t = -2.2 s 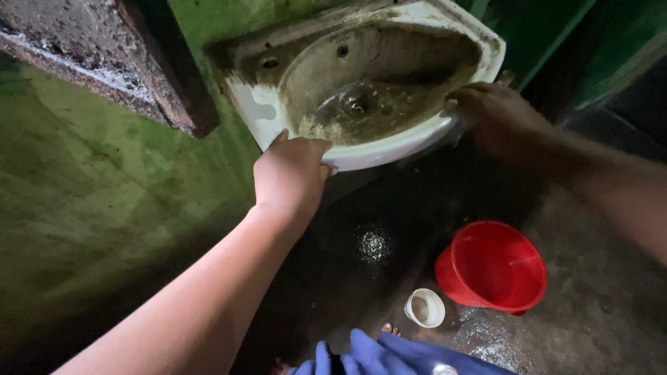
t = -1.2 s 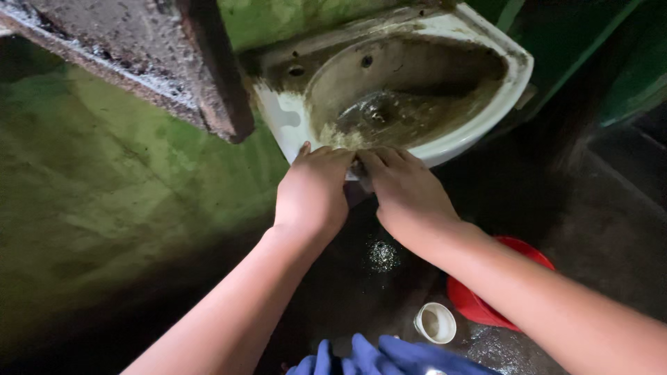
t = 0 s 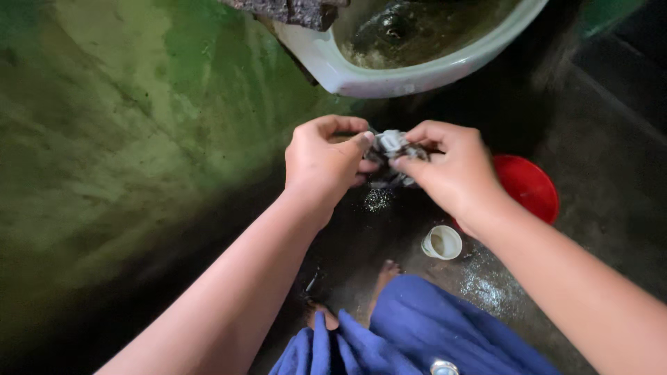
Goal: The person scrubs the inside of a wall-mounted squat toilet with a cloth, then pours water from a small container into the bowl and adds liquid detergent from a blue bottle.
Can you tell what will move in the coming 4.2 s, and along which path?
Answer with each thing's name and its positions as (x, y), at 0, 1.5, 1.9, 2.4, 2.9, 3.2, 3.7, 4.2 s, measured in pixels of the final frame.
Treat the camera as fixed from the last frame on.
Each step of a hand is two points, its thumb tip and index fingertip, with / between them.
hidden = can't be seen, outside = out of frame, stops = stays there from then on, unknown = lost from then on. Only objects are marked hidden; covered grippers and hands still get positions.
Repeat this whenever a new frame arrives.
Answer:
dirty grey cleaning cloth: (390, 156) (423, 100) (479, 81) (442, 69) (421, 76) (430, 71) (414, 71) (407, 73)
left hand: (366, 138)/(365, 130) (387, 102)/(382, 71) (395, 106)/(368, 77) (397, 98)/(376, 77) (384, 93)/(385, 66) (383, 90)/(388, 64) (390, 94)/(388, 64) (390, 86)/(389, 67)
right hand: (393, 160)/(394, 142) (432, 109)/(441, 94) (487, 81)/(490, 67) (449, 83)/(453, 54) (442, 92)/(421, 80) (454, 90)/(427, 62) (440, 89)/(416, 69) (435, 97)/(408, 64)

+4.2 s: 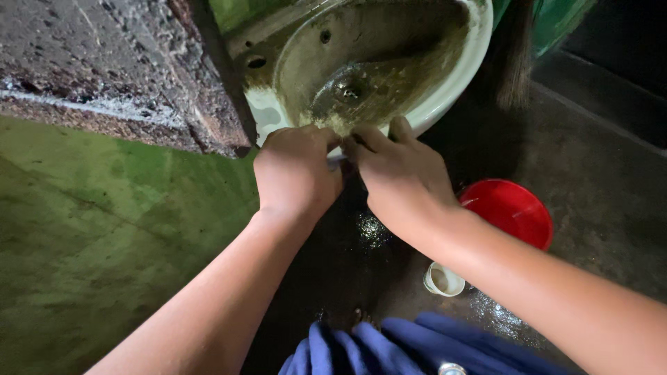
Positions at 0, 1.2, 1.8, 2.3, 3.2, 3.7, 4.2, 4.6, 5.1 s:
dirty grey cleaning cloth: (350, 152) (409, 127) (391, 147) (332, 140) (348, 154) (363, 146) (339, 150) (349, 138) (375, 137)
left hand: (339, 162)/(335, 144) (314, 179)/(333, 150) (289, 180)/(309, 147) (315, 178)/(306, 119) (313, 181)/(306, 108) (312, 173)/(306, 108) (314, 167)/(314, 114) (315, 164)/(317, 141) (337, 163)/(320, 158)
right hand: (381, 174)/(351, 143) (417, 169)/(393, 126) (414, 153)/(396, 116) (357, 159)/(333, 128) (359, 168)/(349, 145) (386, 162)/(361, 137) (349, 169)/(324, 141) (372, 153)/(346, 142) (392, 144)/(366, 133)

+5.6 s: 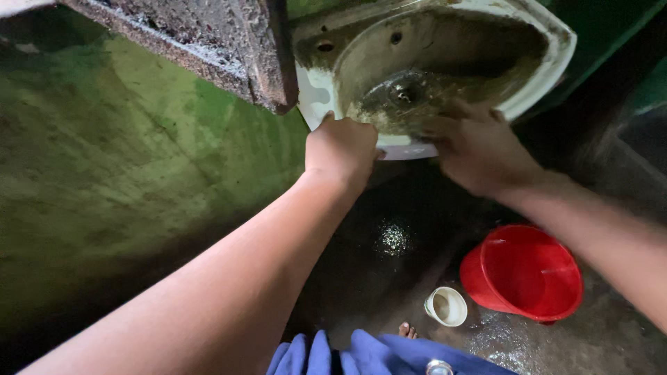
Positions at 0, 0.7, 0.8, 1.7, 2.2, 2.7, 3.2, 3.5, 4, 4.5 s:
dirty grey cleaning cloth: (429, 135) (443, 130) (438, 131) (416, 133) hidden hidden hidden hidden hidden (422, 134)
left hand: (376, 157)/(361, 151) (378, 155)/(366, 151) (374, 154)/(366, 149) (380, 156)/(374, 125) (383, 158)/(375, 123) (385, 157)/(376, 123) (382, 157)/(374, 128) (382, 159)/(376, 122) (382, 154)/(376, 123) (380, 159)/(375, 129)
right hand: (442, 146)/(418, 129) (456, 136)/(438, 120) (445, 134)/(444, 127) (421, 133)/(419, 122) (420, 125)/(426, 125) (440, 134)/(465, 110) (427, 151)/(438, 116) (424, 132)/(440, 135) (416, 150)/(431, 119) (422, 155)/(414, 130)

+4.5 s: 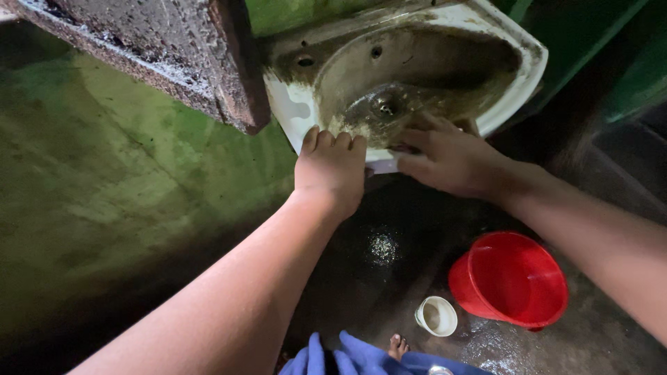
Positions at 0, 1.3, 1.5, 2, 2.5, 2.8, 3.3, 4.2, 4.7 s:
dirty grey cleaning cloth: (402, 147) (364, 159) (358, 158) (358, 159) (359, 158) (356, 161) (360, 160) (354, 164) (435, 164)
left hand: (362, 171)/(356, 142) (334, 182)/(328, 162) (329, 179)/(334, 154) (335, 176)/(333, 162) (338, 179)/(334, 154) (336, 178)/(335, 156) (338, 177)/(331, 154) stops
right hand: (402, 167)/(395, 142) (360, 162)/(366, 165) (353, 159)/(347, 161) (358, 155)/(359, 163) (355, 168)/(361, 167) (352, 162)/(361, 167) (366, 167)/(349, 159) (375, 188)/(357, 165) (456, 177)/(428, 152)

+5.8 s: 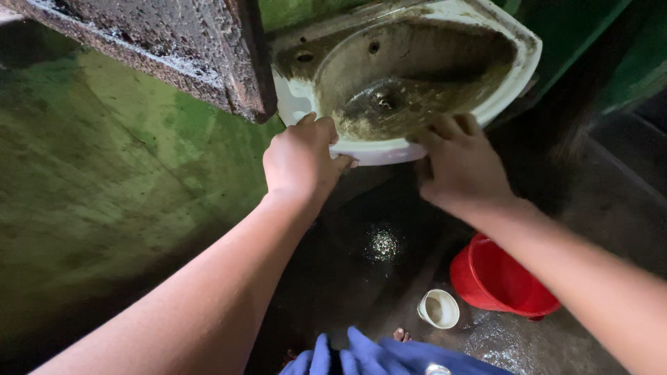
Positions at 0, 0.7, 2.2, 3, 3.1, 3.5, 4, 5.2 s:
dirty grey cleaning cloth: (419, 148) (420, 142) (454, 125) (466, 120) (472, 116) (422, 138) (432, 133) (312, 139)
left hand: (350, 164)/(329, 141) (355, 164)/(330, 141) (356, 166)/(341, 141) (354, 165)/(340, 142) (354, 165)/(341, 143) (354, 166)/(342, 141) (349, 155)/(348, 136) (302, 166)/(304, 141)
right hand: (425, 168)/(416, 134) (451, 166)/(415, 136) (474, 149)/(446, 119) (488, 154)/(465, 112) (492, 142)/(472, 108) (443, 174)/(426, 134) (457, 175)/(432, 129) (349, 173)/(314, 128)

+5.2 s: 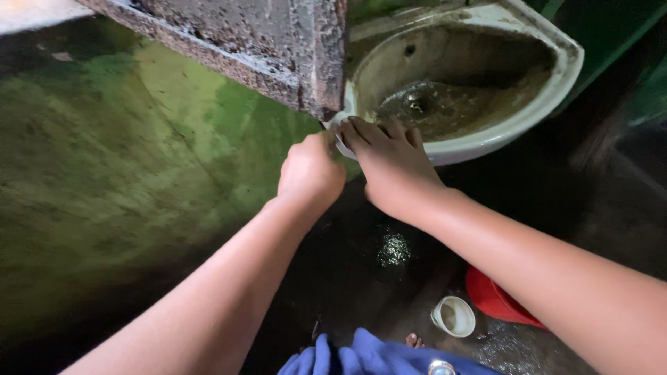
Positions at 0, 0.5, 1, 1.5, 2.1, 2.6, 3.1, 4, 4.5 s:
dirty grey cleaning cloth: (343, 135) (349, 143) (348, 132) (357, 142) (379, 156) (346, 146) (315, 144) (329, 155) (338, 160)
left hand: (331, 161)/(333, 137) (331, 151)/(331, 129) (332, 159)/(344, 151) (321, 173)/(330, 147) (342, 142)/(354, 159) (344, 145)/(331, 137) (316, 143)/(307, 144) (329, 150)/(322, 156) (341, 155)/(333, 164)
right hand: (378, 170)/(346, 124) (368, 182)/(356, 155) (379, 175)/(345, 129) (384, 175)/(361, 136) (393, 178)/(386, 142) (402, 152)/(390, 121) (387, 169)/(379, 138) (400, 154)/(386, 138) (401, 151)/(386, 136)

